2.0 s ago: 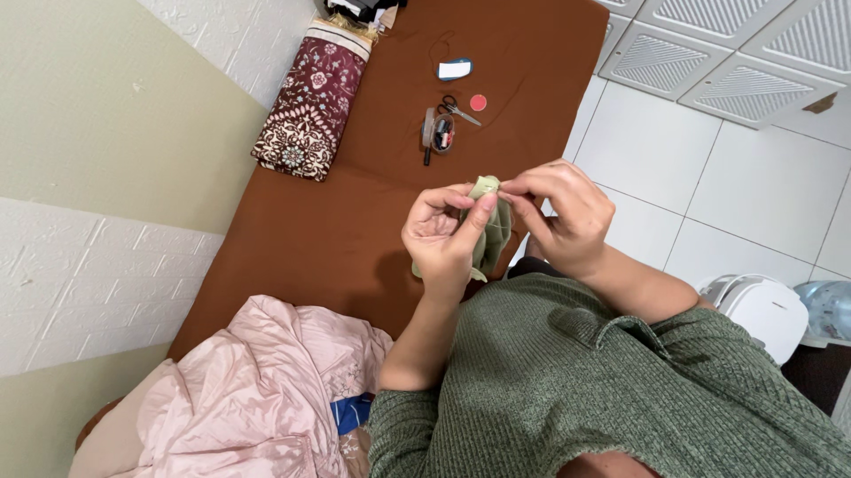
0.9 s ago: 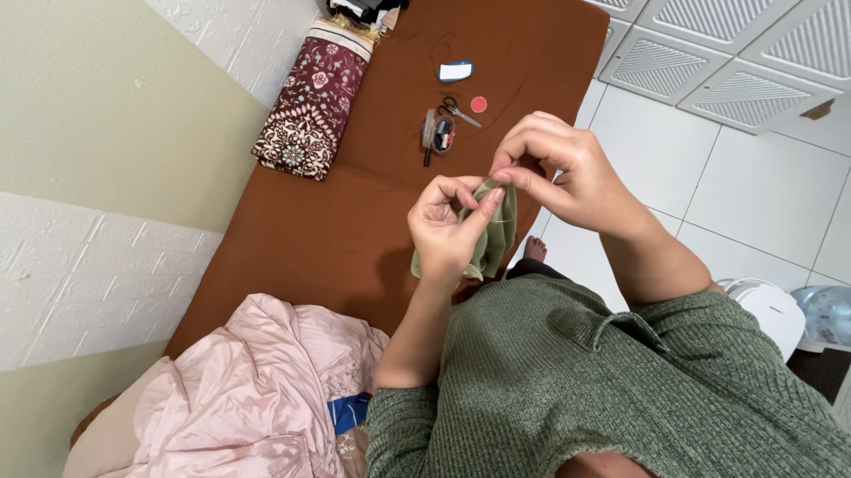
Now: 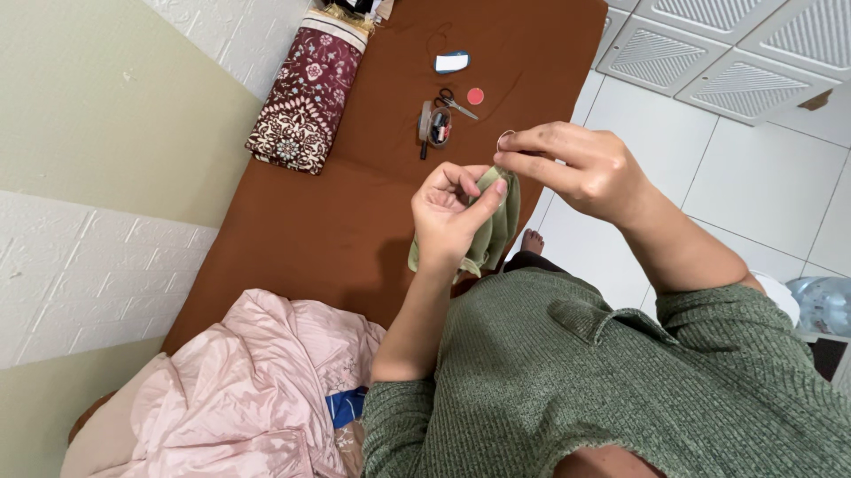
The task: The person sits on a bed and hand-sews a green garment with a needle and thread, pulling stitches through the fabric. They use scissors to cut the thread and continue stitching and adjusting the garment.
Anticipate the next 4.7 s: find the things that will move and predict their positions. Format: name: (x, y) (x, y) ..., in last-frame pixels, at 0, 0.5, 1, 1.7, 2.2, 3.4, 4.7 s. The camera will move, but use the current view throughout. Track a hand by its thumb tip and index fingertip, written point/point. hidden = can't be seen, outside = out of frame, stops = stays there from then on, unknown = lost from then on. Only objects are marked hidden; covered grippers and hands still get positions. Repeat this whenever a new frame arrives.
light green garment: (493, 226) (498, 230) (500, 231) (500, 229) (499, 228) (480, 207) (484, 219)
needle with pale thread: (500, 162) (499, 165) (504, 166) (504, 162) (500, 161) (521, 153) (491, 186)
left hand: (496, 186)/(473, 192) (501, 195)/(478, 196) (501, 193)/(479, 193) (503, 189)/(478, 193) (497, 182)/(476, 190) (460, 155)/(444, 169) (475, 172)/(454, 182)
right hand: (522, 163)/(503, 154) (526, 167)/(508, 164) (524, 171)/(513, 166) (525, 159)/(513, 158) (523, 162)/(509, 160) (551, 154)/(544, 155) (501, 197)/(499, 190)

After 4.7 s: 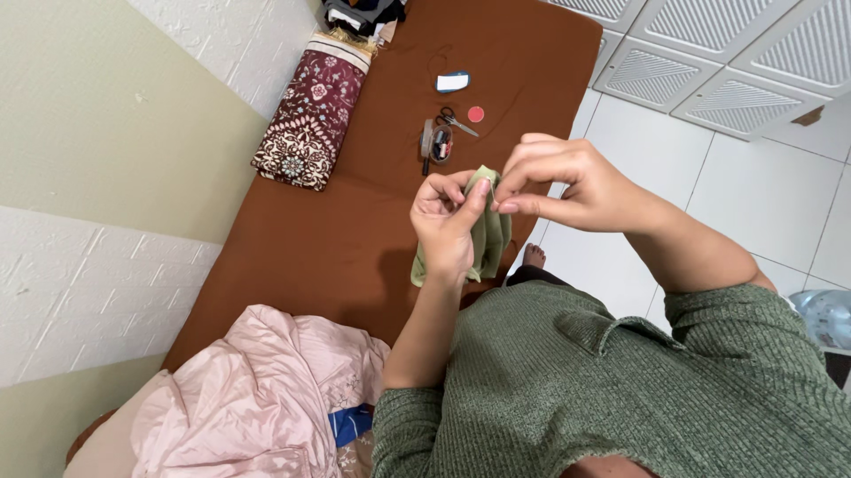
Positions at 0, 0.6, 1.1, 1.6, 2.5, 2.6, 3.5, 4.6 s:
light green garment: (488, 234) (481, 219) (467, 235) (468, 201) (493, 226) (497, 228) (465, 226) (448, 204)
needle with pale thread: (495, 202) (441, 170) (443, 206) (475, 190) (548, 129) (548, 125) (473, 204) (409, 175)
left hand: (479, 188)/(458, 198) (474, 148)/(467, 137) (458, 138)/(449, 130) (456, 133)/(443, 126) (492, 178)/(484, 166) (497, 181)/(486, 168) (479, 242)/(483, 235) (407, 183)/(409, 181)
right hand: (505, 213)/(503, 205) (446, 181)/(448, 170) (454, 222)/(452, 214) (491, 227)/(486, 223) (596, 102)/(589, 119) (591, 94)/(585, 113) (472, 185)/(466, 191) (447, 131)/(451, 127)

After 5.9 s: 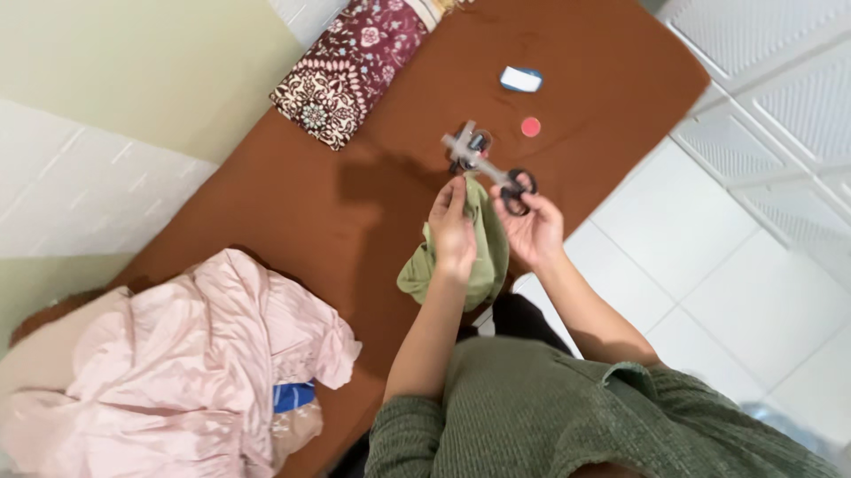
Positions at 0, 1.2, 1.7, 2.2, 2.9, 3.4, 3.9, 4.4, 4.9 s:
light green garment: (481, 252) (458, 259) (456, 264) (456, 273) (452, 262) stops
black-handled scissors: (496, 175) (489, 269) (478, 256) (471, 241) (518, 216) (533, 170) stops
needle with pale thread: (461, 178) (438, 197) (443, 198) (446, 200) (434, 192) (426, 187) (410, 148) (443, 150) (509, 209)
left hand: (455, 182)/(461, 176) (427, 195)/(431, 192) (435, 199)/(438, 195) (441, 201)/(445, 197) (417, 210)/(421, 209) (417, 199)/(424, 200) (405, 168)/(409, 174) (389, 161)/(394, 161) (483, 202)/(497, 201)
right hand: (528, 191)/(521, 177) (517, 294)/(500, 283) (502, 278)/(479, 262) (490, 262)/(476, 254) (492, 206)/(494, 217) (488, 169)/(500, 160) (439, 116)/(427, 132) (505, 155)/(485, 154) (496, 252)/(527, 226)

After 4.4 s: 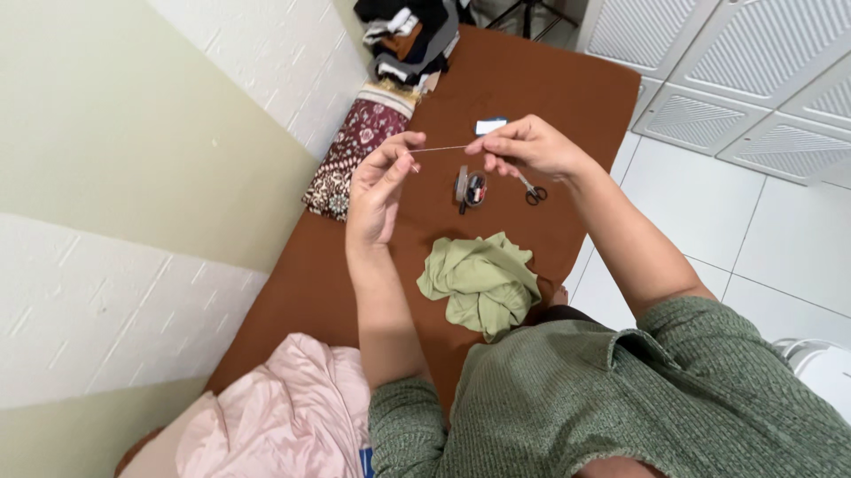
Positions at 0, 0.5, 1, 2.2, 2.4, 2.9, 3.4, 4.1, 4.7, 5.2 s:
needle with pale thread: (440, 149) (498, 150) (501, 178) (522, 173) (522, 169) (523, 176) (531, 172) (536, 174) (530, 162) (522, 173)
left hand: (403, 161)/(407, 160) (480, 160)/(490, 158) (496, 187)/(500, 184) (513, 182)/(514, 170) (511, 179)/(511, 170) (524, 183)/(521, 178) (522, 185)/(519, 177) (527, 174)/(530, 170) (521, 172)/(521, 166) (518, 170)/(520, 168)
right hand: (489, 142)/(475, 151) (501, 182)/(511, 143) (504, 166)/(496, 137) (543, 174)/(526, 163) (537, 167)/(536, 157) (531, 166)/(520, 167) (547, 174)/(551, 167) (552, 189)/(544, 186) (547, 171)/(551, 157) (538, 175)/(534, 174)

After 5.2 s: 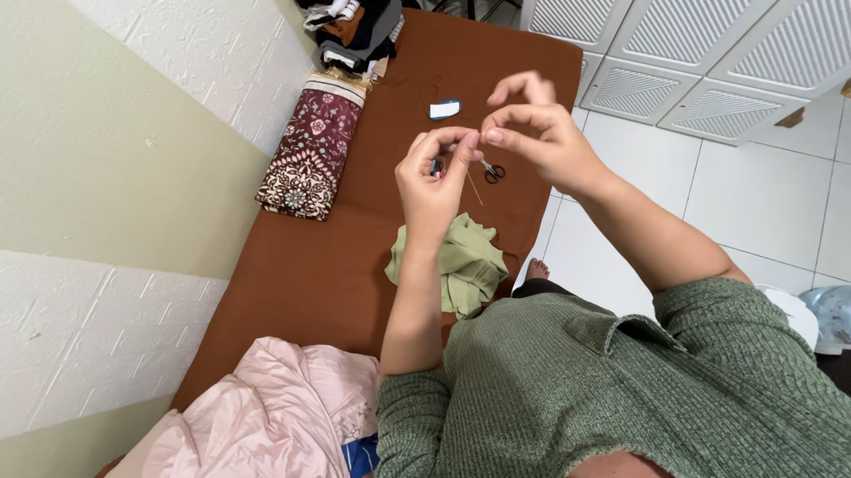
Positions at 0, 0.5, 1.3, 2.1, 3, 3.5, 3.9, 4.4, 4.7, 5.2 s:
needle with pale thread: (476, 141) (475, 134) (484, 138) (506, 151) (513, 156) (503, 181) (508, 178) stops
left hand: (472, 138)/(473, 135) (477, 141)/(471, 136) (486, 147)/(481, 140) (498, 149)/(497, 143) (496, 165)/(504, 153) (498, 183)/(503, 180) (501, 180)/(506, 184) (499, 175)/(501, 185) (498, 180)/(504, 184) (494, 176)/(493, 175)
right hand: (492, 141)/(489, 142) (474, 140)/(485, 128) (484, 141)/(491, 131) (514, 157)/(508, 155) (523, 161)/(524, 161) (524, 187)/(514, 179) (517, 188)/(523, 178) (536, 182)/(532, 170) (515, 191)/(523, 178) (521, 197)/(526, 155)

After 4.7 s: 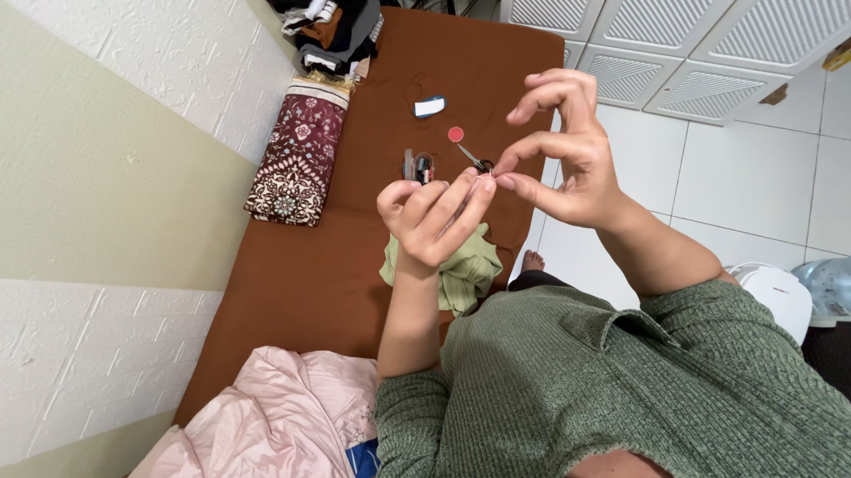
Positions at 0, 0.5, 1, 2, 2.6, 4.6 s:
light green garment: (460, 271) (460, 271) (460, 271) (460, 271) (460, 271) (485, 174)
needle with pale thread: (491, 174) (494, 173) (480, 166) (449, 192) (439, 187) hidden
left hand: (482, 176)/(488, 180) (478, 173)/(476, 171) (477, 155)/(466, 159) (420, 219)/(413, 216) (434, 207)/(404, 194) (464, 195)/(440, 205)
right hand: (500, 186)/(507, 172) (506, 192)/(508, 150) (482, 167)/(505, 156) (459, 135)/(460, 139) (436, 185)/(437, 184) (502, 38)/(498, 61)

